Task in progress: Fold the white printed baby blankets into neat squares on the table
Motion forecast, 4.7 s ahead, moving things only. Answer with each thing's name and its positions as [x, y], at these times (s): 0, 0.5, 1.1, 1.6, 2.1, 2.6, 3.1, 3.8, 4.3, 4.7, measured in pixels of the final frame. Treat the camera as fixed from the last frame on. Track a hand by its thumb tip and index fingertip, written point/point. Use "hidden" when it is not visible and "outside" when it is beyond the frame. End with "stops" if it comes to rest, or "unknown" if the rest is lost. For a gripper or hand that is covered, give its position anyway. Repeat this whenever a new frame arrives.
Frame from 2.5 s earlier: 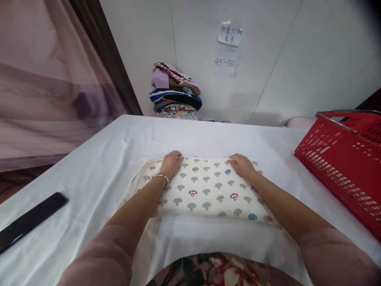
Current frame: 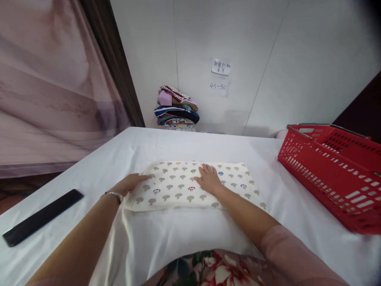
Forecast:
white mushroom-print baby blanket: [194, 185] [200, 181] [228, 182] stops
left hand: [151, 174]/[145, 177] [190, 153]/[189, 152] [254, 173]/[249, 174] [228, 182]/[228, 178] [218, 179]/[216, 175] [216, 179]/[215, 176] [219, 184]/[217, 178] [218, 183]/[216, 177] [226, 190]/[222, 180] [226, 188]/[222, 178]
right hand: [195, 177]/[199, 168] [196, 177]/[199, 168] [253, 169]/[239, 170] [249, 177]/[249, 170] [244, 180]/[244, 169] [245, 179]/[243, 171] unknown

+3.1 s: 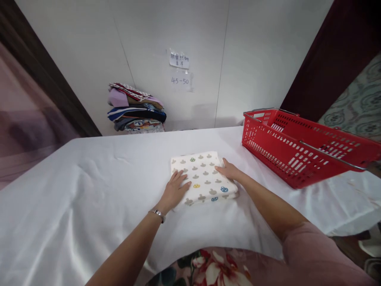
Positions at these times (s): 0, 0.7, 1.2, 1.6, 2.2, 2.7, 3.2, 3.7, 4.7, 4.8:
white mushroom-print baby blanket: [202, 177] [201, 178] [201, 177] [201, 179] [201, 180] [187, 171] [186, 172] [183, 173] stops
left hand: [190, 183]/[189, 176] [189, 182]/[188, 176] [198, 187]/[194, 178] [197, 184]/[193, 176] [183, 176]/[174, 171] [167, 158]/[163, 151] [164, 165]/[153, 159] [161, 174]/[155, 175] [161, 191]/[156, 187] [162, 191]/[157, 185]

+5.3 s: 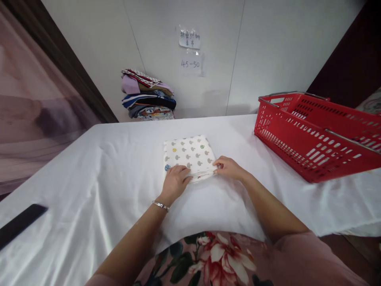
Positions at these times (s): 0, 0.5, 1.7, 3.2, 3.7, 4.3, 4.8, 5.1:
left hand: [190, 176]/[191, 171] [186, 179]/[192, 173] [186, 178]/[190, 177] [192, 175]/[190, 177] [190, 175]/[190, 176] [189, 179]/[189, 179] [179, 180]/[185, 178] [184, 183]/[182, 183]
right hand: [215, 172]/[214, 167] [217, 169]/[214, 170] [207, 172]/[204, 175] [203, 176]/[202, 174] [203, 174]/[204, 176] [203, 175]/[202, 176] [202, 177]/[201, 177] [202, 179]/[201, 179]

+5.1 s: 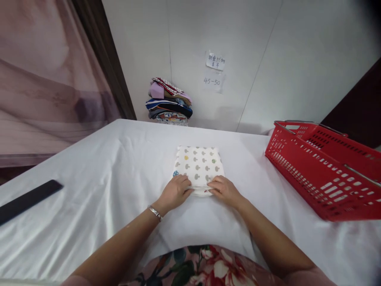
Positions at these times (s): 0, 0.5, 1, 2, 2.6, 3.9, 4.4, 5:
white mushroom-print baby blanket: [199, 168] [197, 167] [197, 169] [195, 156] [192, 156] stops
left hand: [192, 189]/[190, 189] [184, 177]/[183, 180] [179, 169]/[176, 165] [175, 156]/[174, 158] [173, 169]/[172, 163] [174, 169]/[172, 165] [170, 171]/[173, 165] [173, 165]/[171, 172]
right hand: [210, 189]/[208, 189] [200, 177]/[198, 170] [204, 168]/[203, 161] [207, 154]/[209, 150] [181, 167]/[177, 165] [180, 165]/[177, 166] [178, 170]/[175, 168] [198, 157]/[198, 152]

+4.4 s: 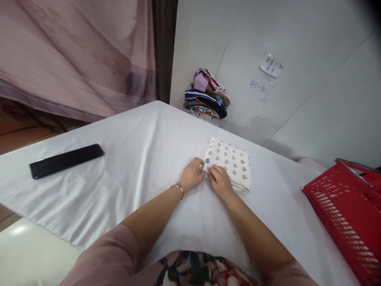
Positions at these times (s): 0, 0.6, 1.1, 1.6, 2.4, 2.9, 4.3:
white mushroom-print baby blanket: [227, 163] [227, 163] [226, 163] [233, 182] [235, 181] [233, 180] [224, 168]
left hand: [201, 172]/[205, 167] [207, 167]/[203, 174] [208, 161]/[203, 158] [216, 191]/[213, 193] [205, 158]/[207, 157] [203, 155]/[206, 151] [209, 156]/[207, 145]
right hand: [210, 174]/[206, 170] [230, 166]/[230, 160] [239, 167]/[241, 162] [246, 172]/[245, 162] [216, 189]/[218, 174] [217, 188]/[217, 174] [242, 178]/[245, 172]

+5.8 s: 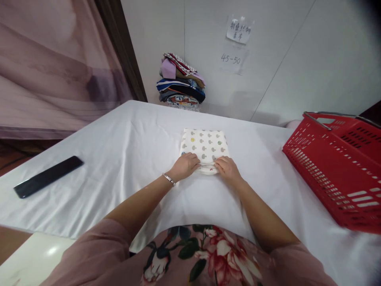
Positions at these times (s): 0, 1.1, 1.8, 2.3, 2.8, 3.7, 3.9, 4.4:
white mushroom-print baby blanket: [204, 149] [204, 149] [204, 149] [203, 150] [202, 150] [208, 158] stops
left hand: [201, 165]/[200, 165] [201, 165]/[199, 165] [196, 164]/[198, 165] [202, 167]/[200, 168] [201, 169]/[200, 171] [198, 171]/[194, 167] [188, 166]/[187, 162] [179, 144]/[182, 141]
right hand: [216, 164]/[213, 164] [213, 167]/[211, 164] [216, 166]/[212, 164] [215, 170]/[210, 168] [201, 157]/[200, 150] [227, 152]/[224, 147] [216, 160]/[213, 153] [204, 185]/[199, 171]

